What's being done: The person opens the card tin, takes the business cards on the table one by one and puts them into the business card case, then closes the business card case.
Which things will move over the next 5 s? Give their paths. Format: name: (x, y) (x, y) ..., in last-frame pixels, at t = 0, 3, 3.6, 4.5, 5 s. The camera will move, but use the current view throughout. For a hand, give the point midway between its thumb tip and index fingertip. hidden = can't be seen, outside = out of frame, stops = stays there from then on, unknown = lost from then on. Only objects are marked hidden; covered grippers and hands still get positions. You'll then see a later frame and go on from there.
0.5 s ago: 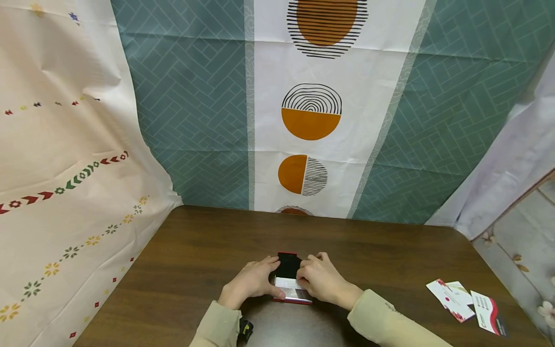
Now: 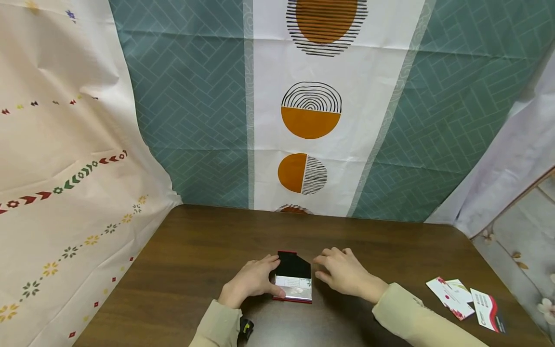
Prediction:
white business card with red floral corners: (449, 298) hidden (416, 271) (336, 257) (320, 258)

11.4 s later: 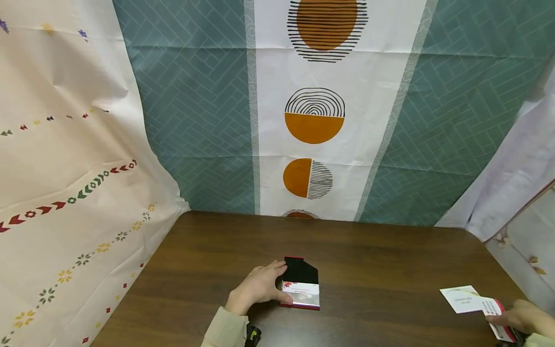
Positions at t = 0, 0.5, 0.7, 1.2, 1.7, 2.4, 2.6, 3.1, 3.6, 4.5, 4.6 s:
business card with red and gray wave: hidden hidden hidden (430, 264) (377, 258) (331, 260) (324, 262) (306, 269) (301, 271) (300, 284) (300, 285)

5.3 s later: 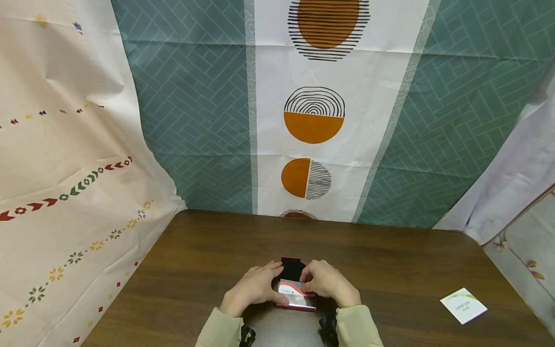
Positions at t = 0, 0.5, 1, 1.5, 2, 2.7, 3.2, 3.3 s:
right hand: (299, 289) (299, 290) (301, 289) (301, 282) (350, 260) (428, 269) (459, 292) (459, 295)

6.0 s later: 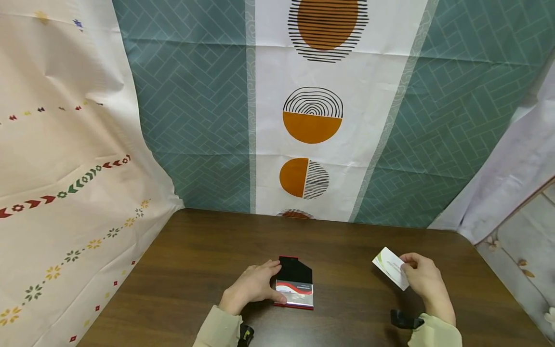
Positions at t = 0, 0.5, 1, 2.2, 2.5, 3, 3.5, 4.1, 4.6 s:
white business card with green accent: (392, 268) (369, 262) (332, 262) (300, 268) (298, 269) (295, 272) (293, 278) (293, 284) (291, 287)
right hand: (402, 263) (376, 257) (336, 256) (304, 264) (301, 264) (297, 265) (298, 271) (297, 281) (296, 286)

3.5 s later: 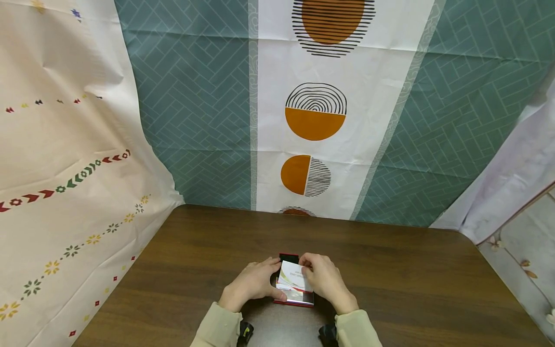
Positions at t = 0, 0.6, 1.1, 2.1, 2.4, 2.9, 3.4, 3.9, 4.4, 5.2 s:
right hand: (298, 269) (297, 279) (296, 284) (296, 288) (296, 287) (295, 284) (296, 276) (300, 275) (306, 272) (309, 268)

